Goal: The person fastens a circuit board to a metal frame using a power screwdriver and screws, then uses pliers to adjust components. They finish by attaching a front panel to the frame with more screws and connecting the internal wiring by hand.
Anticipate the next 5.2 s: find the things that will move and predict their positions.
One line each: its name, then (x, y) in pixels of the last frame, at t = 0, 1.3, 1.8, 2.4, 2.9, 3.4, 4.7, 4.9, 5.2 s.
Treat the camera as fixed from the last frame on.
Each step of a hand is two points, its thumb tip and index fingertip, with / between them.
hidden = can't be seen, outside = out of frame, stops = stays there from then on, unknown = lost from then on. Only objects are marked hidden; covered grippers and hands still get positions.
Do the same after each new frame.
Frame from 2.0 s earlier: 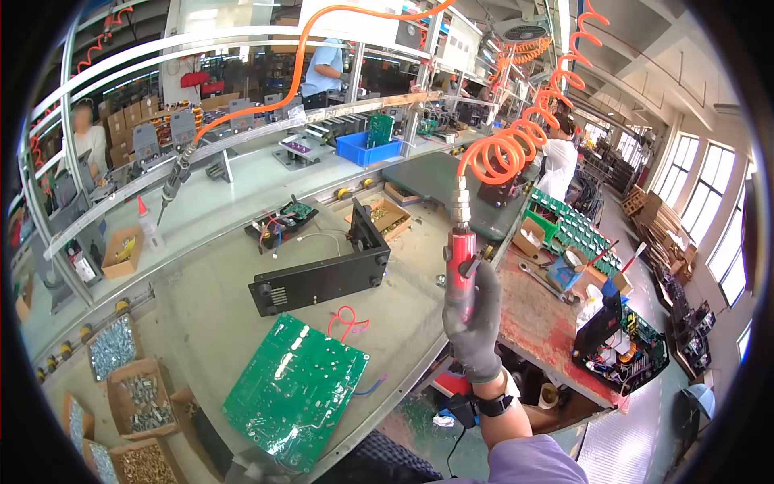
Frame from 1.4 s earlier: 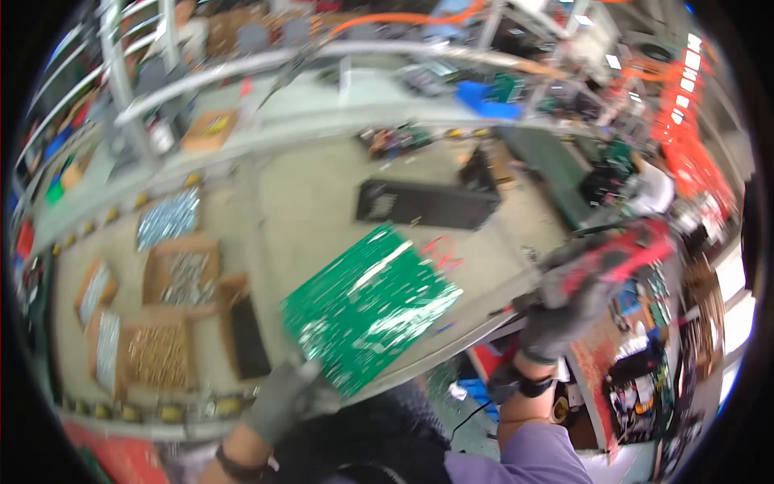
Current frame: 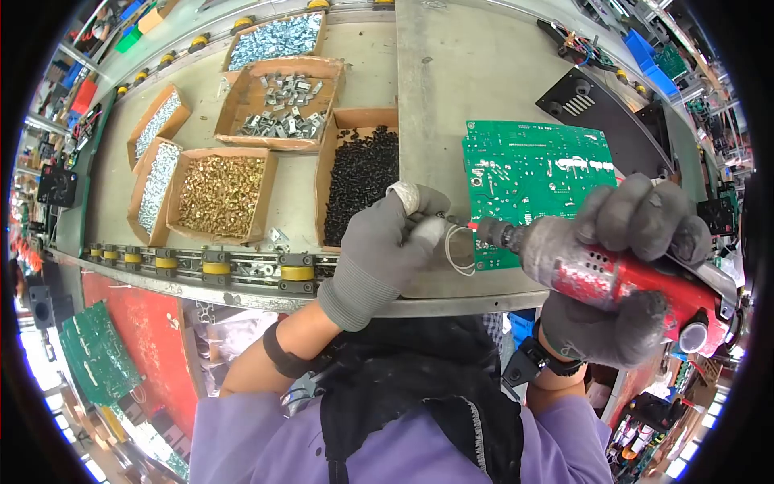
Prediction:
red pneumatic screwdriver: (611, 276) (615, 266) (645, 288) (599, 330) (553, 334) (549, 334) (560, 313) hidden hidden
left hand: (431, 223)/(436, 203) (290, 118)/(295, 110) (288, 130)/(285, 116) (337, 152)/(334, 146) (435, 288)/(430, 255) (471, 286)/(454, 233) (479, 283)/(466, 230) stops
right hand: (651, 344)/(679, 246) (660, 322)/(669, 258) (682, 342)/(702, 262) (578, 359)/(634, 262) (485, 312)/(515, 239) (495, 318)/(520, 226) (515, 303)/(544, 206) unknown

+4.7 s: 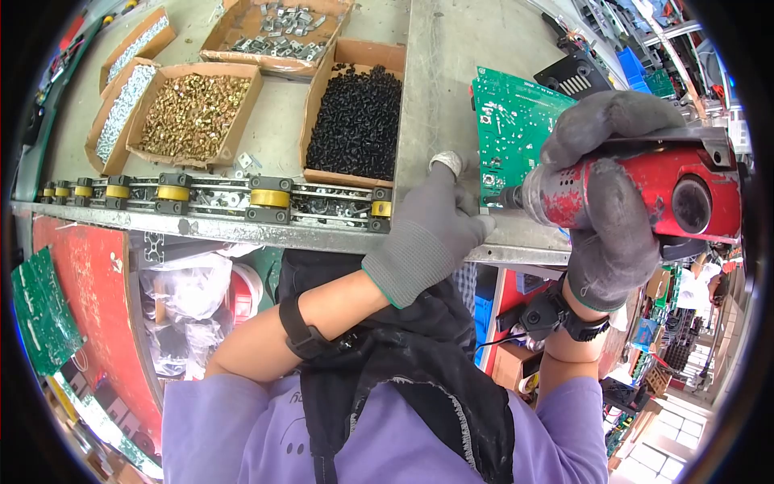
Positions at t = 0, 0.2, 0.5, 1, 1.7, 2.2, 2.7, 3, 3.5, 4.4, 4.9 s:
red pneumatic screwdriver: (629, 194) hidden hidden hidden hidden hidden (658, 267) (686, 337) (603, 361) (640, 328) (647, 259)
large green circuit board: (522, 133) (522, 133) (522, 133) (522, 133) (522, 133) (522, 136) (547, 152) (591, 180) (631, 185) (420, 103) (420, 103)
grey conveyor work pallet: (498, 91) (498, 91) (498, 91) (498, 91) (498, 91) (498, 91) (498, 91) (498, 91) (498, 91) (563, 126) (615, 145)
left hand: (481, 222)/(469, 168) (480, 223)/(468, 169) (481, 224)/(471, 171) (479, 226)/(468, 167) (477, 242)/(474, 171) (471, 231)/(471, 168) (486, 227)/(476, 193) (517, 279)/(513, 260) (620, 290)/(634, 260) (458, 248)/(450, 224) (486, 134)/(480, 131)

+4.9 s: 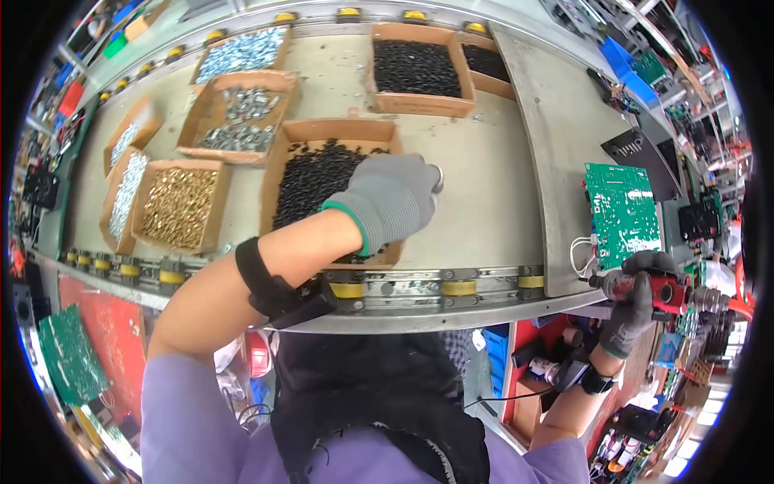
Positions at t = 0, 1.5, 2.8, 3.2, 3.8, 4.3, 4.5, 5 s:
red pneumatic screwdriver: (647, 290) (636, 333) (676, 360) hidden hidden hidden hidden hidden
teal-handled long-nose pliers: hidden hidden (611, 257) (500, 326) outside outside outside hidden
grey conveyor work pallet: (593, 169) (495, 154) (379, 140) stops
left hand: (431, 199)/(428, 194) (381, 212)/(385, 188) (555, 347)/(554, 276) (474, 398)/(468, 369) outside outside outside unknown
right hand: (640, 278)/(657, 253) (631, 334)/(644, 338) (626, 286)/(638, 261) (644, 326)/(661, 306) (313, 433)/(321, 376) (315, 415)/(354, 315) (309, 427)/(351, 328) (648, 315)/(663, 298)

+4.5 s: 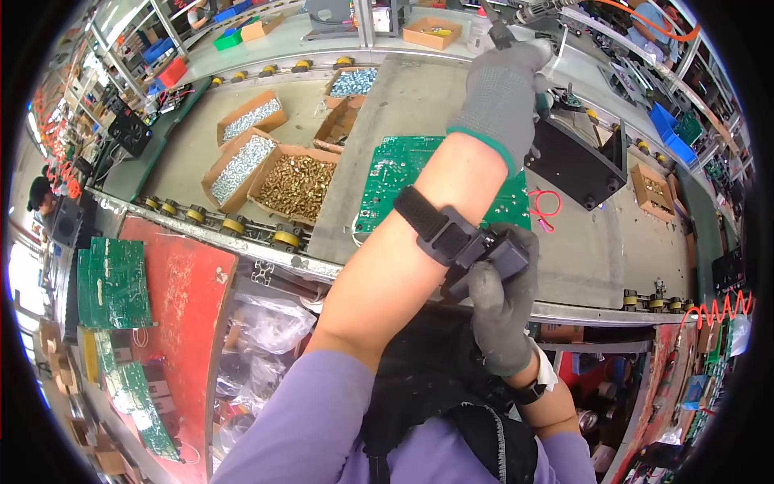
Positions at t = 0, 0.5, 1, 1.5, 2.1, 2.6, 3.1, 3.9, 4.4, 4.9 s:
red pneumatic screwdriver: hidden hidden hidden (695, 306) (555, 227) (251, 191) (206, 205) (204, 200) (208, 197) (212, 193)
teal-handled long-nose pliers: (508, 39) (417, 69) (282, 236) (300, 248) (330, 241) (322, 241) (322, 241) (346, 245) stops
left hand: (543, 48)/(538, 61) (462, 98)/(464, 90) (284, 258)/(282, 241) (287, 261)/(289, 251) (297, 251)/(302, 237) (286, 256)/(283, 243) (283, 261)/(280, 244) (298, 259)/(295, 248) (298, 263)/(299, 246) (301, 258)/(303, 241)
right hand: (475, 267)/(494, 224) (668, 306)/(680, 296) (669, 366)/(681, 367) (703, 301)/(697, 285) (676, 217)/(636, 156) (331, 119)/(341, 73) (271, 153)/(283, 115) (264, 161)/(264, 123) (259, 164)/(256, 138) (263, 166)/(255, 150)

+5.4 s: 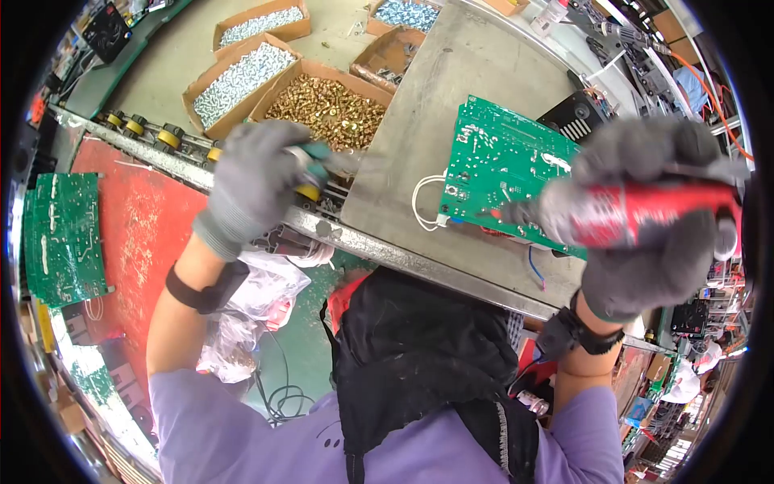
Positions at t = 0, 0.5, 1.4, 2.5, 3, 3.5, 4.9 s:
red pneumatic screwdriver: (629, 213) (631, 290) (636, 304) (623, 272) (626, 263) (631, 251) (668, 249)
large green circuit board: (518, 172) (518, 172) (518, 172) (518, 172) (518, 172) (518, 172) (556, 190)
teal-handled long-nose pliers: (321, 160) (272, 114) stops
left hand: (300, 171)/(307, 156) (420, 194)/(401, 168) (448, 132)/(440, 125) (434, 181)/(436, 170) (534, 187)/(528, 205) (542, 197)/(538, 223) (486, 243)/(494, 188)
right hand: (708, 222)/(664, 121) (656, 290)/(650, 258) (642, 323)/(649, 286) (626, 274)/(625, 258) (657, 298)/(661, 257) (646, 294)/(662, 244) (686, 247)/(687, 222)

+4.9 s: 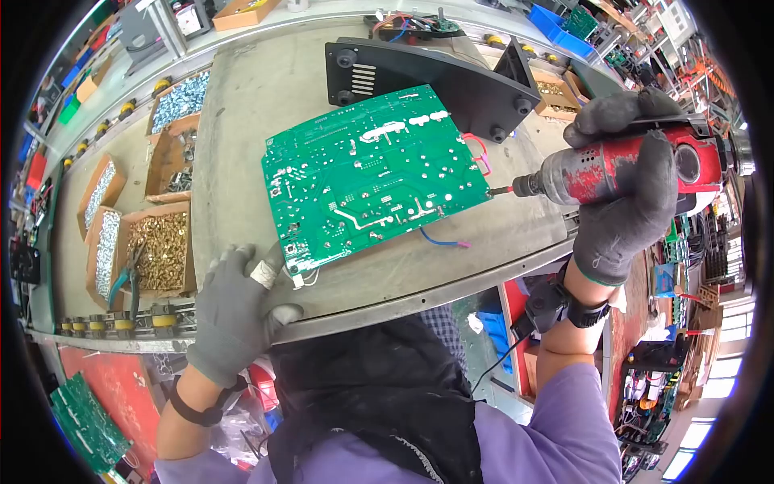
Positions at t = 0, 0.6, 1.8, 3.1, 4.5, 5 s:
red pneumatic screwdriver: (617, 169) (612, 157) (623, 182) (627, 169) (627, 164) (638, 170)
small silver metal bracket: hidden hidden (219, 209) (517, 213) (516, 217) (527, 226)
left hand: (302, 314)/(278, 246) (292, 307)/(273, 242) (220, 221)/(213, 168) (520, 223)/(521, 216) (522, 221)/(526, 219) (506, 273)/(518, 232)
right hand: (658, 146)/(634, 83) (624, 125)/(604, 73) (648, 156)/(632, 102) (643, 147)/(599, 67) (621, 134)/(601, 69) (651, 143)/(615, 68)

